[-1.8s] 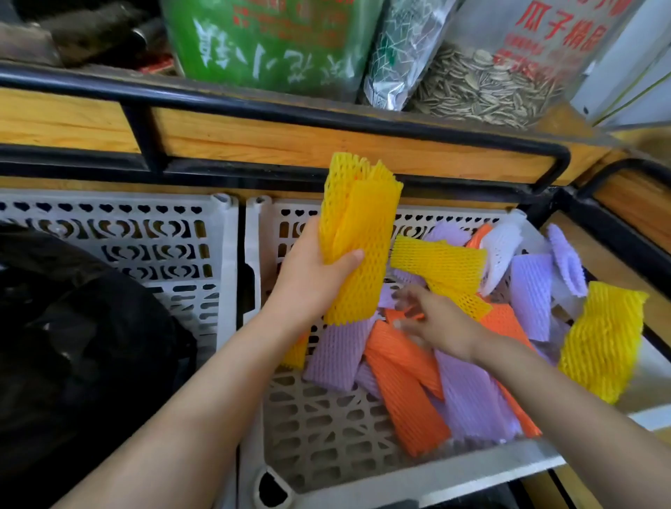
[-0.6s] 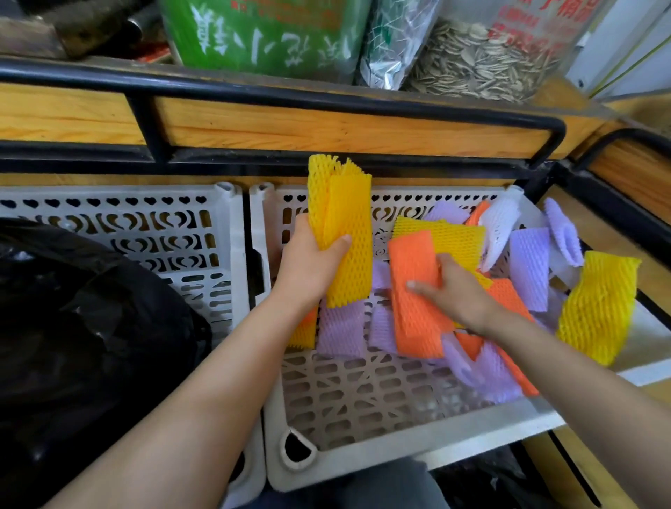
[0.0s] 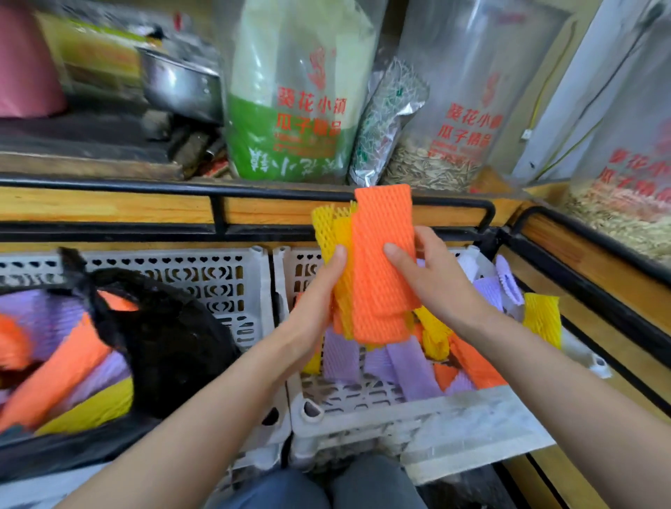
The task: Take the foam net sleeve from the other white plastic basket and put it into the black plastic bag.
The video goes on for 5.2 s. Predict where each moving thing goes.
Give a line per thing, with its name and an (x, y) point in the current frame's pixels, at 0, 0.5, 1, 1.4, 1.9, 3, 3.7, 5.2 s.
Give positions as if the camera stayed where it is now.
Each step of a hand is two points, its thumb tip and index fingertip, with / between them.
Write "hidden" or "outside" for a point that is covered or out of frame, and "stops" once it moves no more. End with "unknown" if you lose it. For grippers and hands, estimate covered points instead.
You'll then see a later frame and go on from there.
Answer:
bunch of yellow foam net sleeves: (334, 247) outside outside (118, 297) (150, 286) hidden hidden hidden
pair of orange foam net sleeves: (383, 262) outside outside (102, 339) (138, 335) hidden hidden hidden
black plastic bag: (131, 362) (131, 362) (87, 365) (92, 378) (70, 383) (128, 374) stops
purple foam net sleeve: (365, 315) (365, 315) (365, 315) (365, 315) (365, 315) (365, 315) (372, 302) (356, 295)
purple foam net sleeve: (413, 369) (413, 369) (413, 369) (413, 369) (413, 369) (413, 369) (413, 368) (365, 265)
yellow foam net sleeve: (411, 282) (411, 282) (411, 282) (411, 282) (411, 282) (411, 282) (411, 282) (403, 295)
left hand: (357, 248)/(375, 249) (74, 194)/outside outside (89, 351)/(82, 300) (130, 323)/(119, 282) (362, 302)/(367, 284) (362, 298)/(360, 300) (363, 274)/(357, 266)
right hand: (385, 242)/(390, 229) (106, 158)/(119, 151) (76, 256)/(96, 251) (156, 160)/(154, 199) (148, 180)/(153, 204) (413, 342)/(411, 304) (396, 361)/(391, 336) (411, 290)/(417, 277)

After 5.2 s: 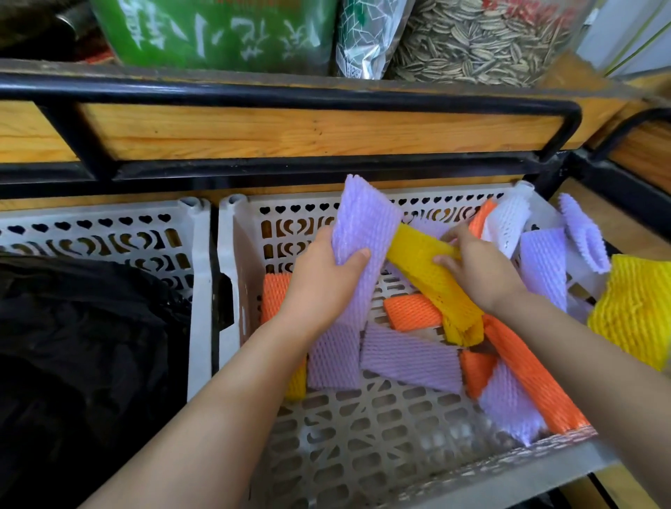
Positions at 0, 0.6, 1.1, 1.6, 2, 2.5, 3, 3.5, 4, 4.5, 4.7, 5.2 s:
black plastic bag: (84, 367) (84, 367) (84, 367) (84, 367) (84, 367) (167, 328) (55, 333) (21, 364) (84, 371) stops
purple foam net sleeve: (354, 268) (356, 268) (340, 207) hidden hidden outside outside outside outside stops
purple foam net sleeve: (365, 236) (367, 238) (364, 228) hidden hidden outside outside outside outside stops
yellow foam net sleeve: (425, 262) (426, 261) (418, 217) hidden hidden hidden outside hidden hidden hidden hidden hidden
purple foam net sleeve: (411, 358) (411, 358) (411, 358) (411, 358) (411, 358) (411, 358) (411, 358) (411, 358) (411, 358) (411, 358) (428, 363) (428, 304)
long orange foam net sleeves: (533, 373) (533, 373) (533, 373) (533, 373) (533, 373) (533, 373) (533, 373) (533, 373) (533, 373) (533, 373) (548, 361) (565, 304)
left hand: (365, 241)/(355, 226) (365, 249)/(352, 229) (363, 208)/(378, 215) unknown
right hand: (435, 254)/(444, 235) (435, 271)/(453, 256) (359, 289)/(393, 210) unknown

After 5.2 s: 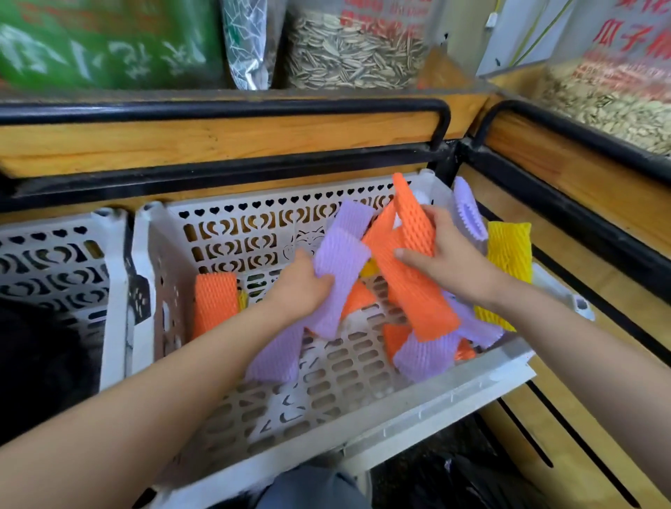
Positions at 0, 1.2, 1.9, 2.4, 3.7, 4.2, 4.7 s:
black plastic bag: (42, 357) (42, 357) (42, 357) (42, 357) outside outside outside
purple foam net sleeve: (335, 281) (209, 200) (204, 189) (216, 201) hidden hidden hidden
long orange foam net sleeves: (414, 262) (247, 204) (251, 192) (261, 211) hidden outside outside
purple foam net sleeve: (278, 354) (278, 354) (318, 275) (324, 306) hidden hidden hidden
yellow foam net sleeve: (368, 270) (368, 270) (368, 270) (333, 280) hidden hidden outside
left hand: (331, 270)/(319, 263) (254, 209)/(234, 192) (258, 203)/(235, 186) (263, 217)/(243, 199) unknown
right hand: (392, 249)/(413, 205) (295, 248)/(296, 215) (332, 261)/(334, 260) (322, 294)/(339, 294) unknown

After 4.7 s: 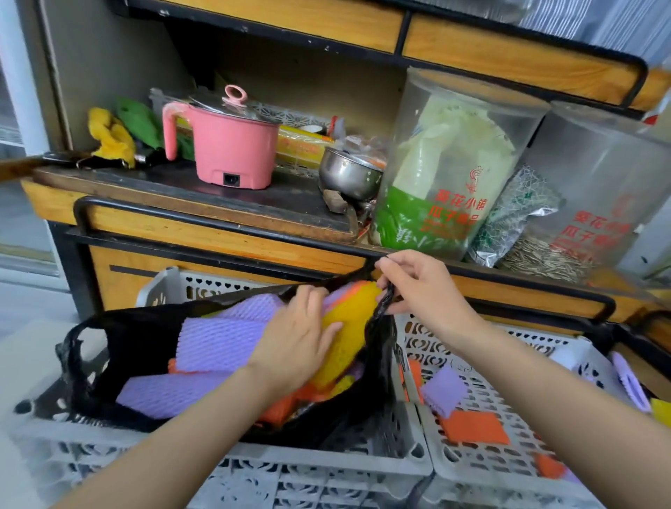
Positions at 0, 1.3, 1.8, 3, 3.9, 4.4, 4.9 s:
long orange foam net sleeves: (351, 291) (343, 357) stops
yellow foam net sleeve: (347, 331) hidden (333, 403) stops
purple foam net sleeve: (443, 390) (443, 390) (450, 391) (426, 300) (464, 336) (480, 346) (482, 345)
orange foam net sleeve: (474, 427) (474, 427) (485, 428) (450, 306) (480, 343) (493, 359) (499, 357)
orange foam net sleeve: (413, 380) (413, 380) (413, 380) (414, 385) (489, 343) (505, 362) (508, 363)
yellow foam net sleeve: (426, 422) (426, 422) (426, 422) (426, 422) (488, 399) (481, 413) (484, 414)
purple foam net sleeve: (610, 466) (610, 466) (610, 466) (610, 466) (610, 466) (614, 472) (574, 418)
left hand: (346, 327)/(334, 297) (465, 364)/(467, 352) (440, 383)/(437, 373) (439, 309)/(436, 301) (495, 341)/(489, 343) (506, 370)/(490, 350) (512, 370)/(483, 355)
right hand: (383, 257)/(374, 266) (503, 407)/(494, 387) (493, 426)/(483, 410) (411, 398)/(417, 399) (488, 358)/(479, 351) (577, 461)/(570, 424) (563, 392)/(563, 393)

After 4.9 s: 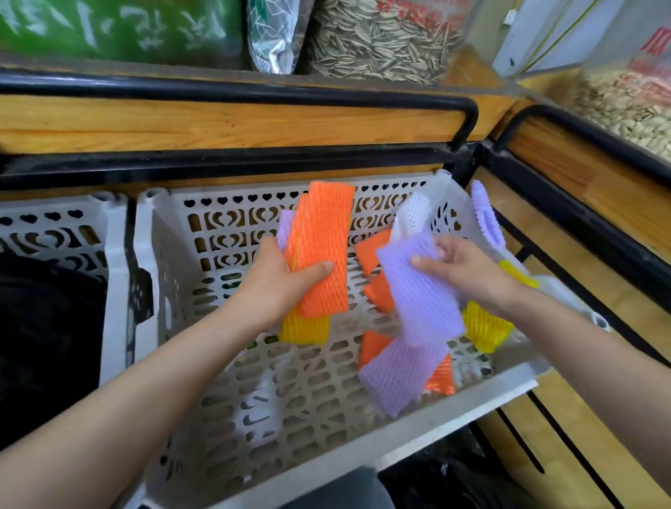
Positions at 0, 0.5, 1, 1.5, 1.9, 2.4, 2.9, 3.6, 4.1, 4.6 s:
purple foam net sleeve: (285, 228) (366, 227) hidden hidden hidden hidden hidden hidden hidden hidden
orange foam net sleeve: (299, 247) (380, 246) (407, 211) (446, 160) (500, 89) hidden hidden hidden hidden hidden
orange foam net sleeve: (325, 248) (399, 192) (513, 203) (531, 198) (553, 95) hidden hidden hidden hidden hidden
yellow foam net sleeve: (305, 327) (373, 317) (555, 215) (575, 220) (658, 126) hidden hidden hidden hidden hidden
purple foam net sleeve: (421, 289) (413, 283) (511, 287) (508, 285) (491, 275) hidden hidden hidden hidden hidden
purple foam net sleeve: (402, 374) (402, 374) (402, 374) (420, 327) hidden hidden hidden hidden hidden hidden
orange foam net sleeve: (375, 348) (375, 348) (375, 348) (378, 354) (245, 408) outside hidden hidden hidden hidden
left hand: (332, 256)/(301, 239) (409, 252)/(415, 242) (434, 312)/(426, 282) (396, 320)/(391, 284) (470, 213)/(450, 176) unknown
right hand: (409, 258)/(411, 259) (413, 239)/(394, 230) (504, 258)/(488, 248) (502, 250)/(500, 241) (473, 214)/(467, 181) unknown

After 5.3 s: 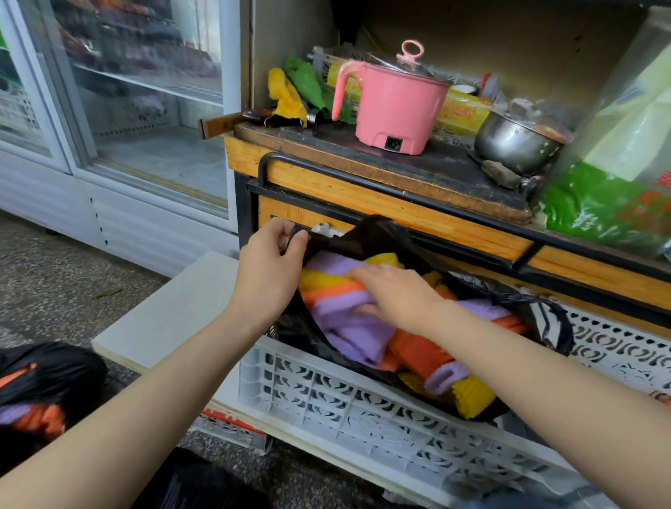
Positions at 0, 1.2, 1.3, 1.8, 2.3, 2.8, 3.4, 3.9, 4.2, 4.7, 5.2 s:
black plastic bag: (414, 320) (308, 306) stops
orange foam net sleeve: (330, 292) (405, 341) hidden hidden hidden hidden hidden hidden hidden hidden hidden
yellow foam net sleeve: (320, 280) (413, 325) hidden hidden hidden hidden hidden hidden hidden hidden hidden
purple foam net sleeve: (335, 264) (416, 294) hidden hidden hidden hidden hidden hidden hidden hidden hidden
left hand: (301, 226)/(298, 248) (635, 370)/(613, 350) outside outside outside outside outside outside outside outside outside
right hand: (354, 290)/(351, 252) outside outside outside outside outside outside outside outside outside outside

